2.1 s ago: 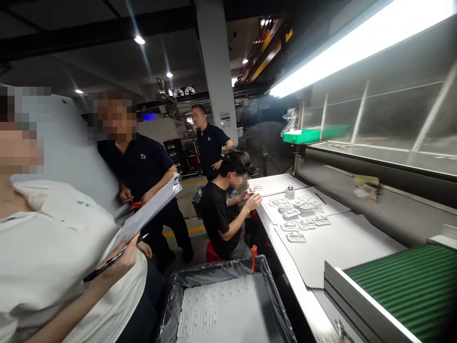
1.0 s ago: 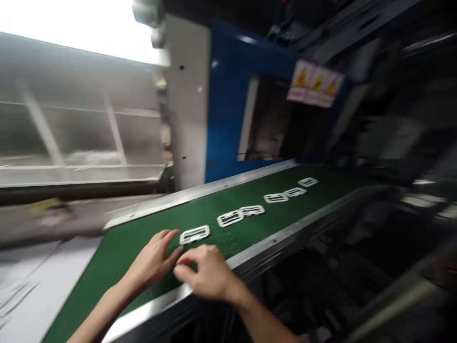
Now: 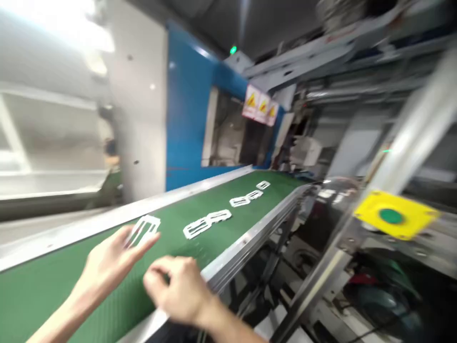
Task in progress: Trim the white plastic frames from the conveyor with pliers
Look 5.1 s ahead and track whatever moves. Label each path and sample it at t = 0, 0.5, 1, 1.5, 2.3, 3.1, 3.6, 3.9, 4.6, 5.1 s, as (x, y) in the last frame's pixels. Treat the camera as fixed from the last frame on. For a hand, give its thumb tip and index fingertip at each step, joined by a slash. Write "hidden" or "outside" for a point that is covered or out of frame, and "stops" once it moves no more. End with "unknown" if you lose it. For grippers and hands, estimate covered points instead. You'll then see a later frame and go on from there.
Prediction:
white plastic frame: (154, 342) outside outside outside hidden hidden hidden outside outside outside
right hand: (147, 283)/(140, 279) outside outside outside outside outside outside outside outside outside

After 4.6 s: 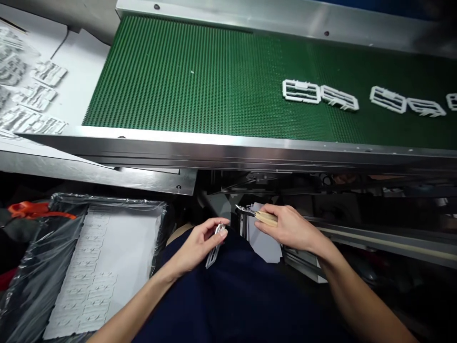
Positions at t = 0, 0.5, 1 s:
white plastic frame: (215, 246) (215, 226) (221, 227)
pliers with tan handles: (258, 215) (263, 213) (270, 214)
left hand: (227, 229)/(231, 222) (215, 199)/(236, 205) (225, 200)/(243, 214)
right hand: (260, 222)/(266, 226) (258, 220)/(255, 208) (261, 222)/(260, 213)

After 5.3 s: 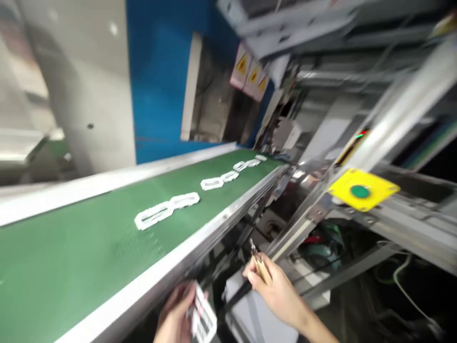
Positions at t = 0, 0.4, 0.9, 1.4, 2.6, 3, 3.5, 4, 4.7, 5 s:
white plastic frame: (203, 314) (190, 333) (192, 325) (193, 321) outside outside outside outside outside outside
white plastic frame: (154, 215) (154, 215) (154, 215) (154, 215) (154, 215) (140, 223) (133, 235) outside outside outside
pliers with tan handles: (259, 262) (227, 296) (228, 290) (232, 288) outside (123, 214) (113, 203) outside outside outside
left hand: (199, 276)/(199, 274) (184, 306)/(179, 304) (176, 309)/(179, 302) (172, 309)/(185, 293) (169, 332)/(157, 319) outside outside outside outside outside
right hand: (251, 271)/(252, 274) (214, 321)/(215, 323) (212, 317)/(216, 315) (215, 313)/(220, 308) outside (152, 220)/(143, 216) (113, 240)/(123, 227) outside outside outside

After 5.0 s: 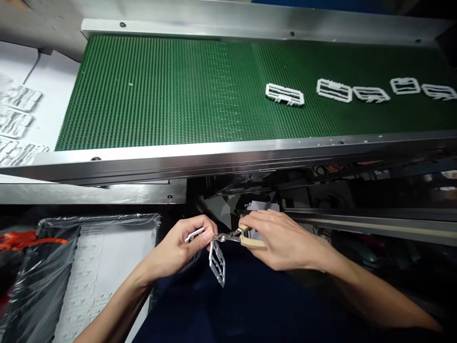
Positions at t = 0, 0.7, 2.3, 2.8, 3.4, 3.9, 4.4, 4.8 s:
white plastic frame: (193, 240) (201, 246) hidden outside (136, 262) (140, 257) (139, 259) (142, 261)
white plastic frame: (217, 263) (222, 268) hidden (129, 271) (147, 242) stops
pliers with tan handles: (240, 237) (246, 241) hidden hidden (185, 220) (183, 229) (182, 229) (186, 225)
left hand: (216, 231)/(212, 243) (225, 231)/(222, 244) unknown
right hand: (253, 243)/(250, 238) (269, 245)/(262, 239) unknown

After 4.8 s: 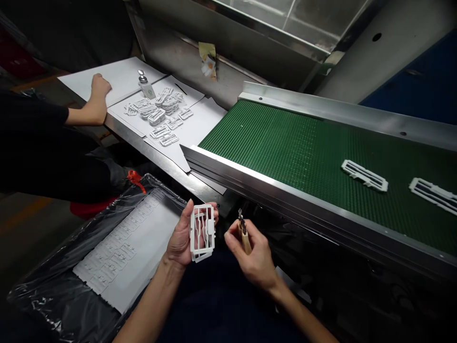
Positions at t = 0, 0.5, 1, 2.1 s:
white plastic frame: (201, 235) (208, 248) (208, 248) hidden
white plastic frame: (203, 229) (211, 243) (211, 244) (221, 230)
pliers with tan handles: (243, 232) (248, 229) (248, 231) (249, 242)
left hand: (195, 203)/(214, 206) (216, 215)/(230, 223) (218, 217)/(231, 226) (231, 237)/(229, 211)
right hand: (228, 236)/(231, 233) (251, 236)/(248, 223) (252, 234)/(253, 233) (249, 249)/(252, 246)

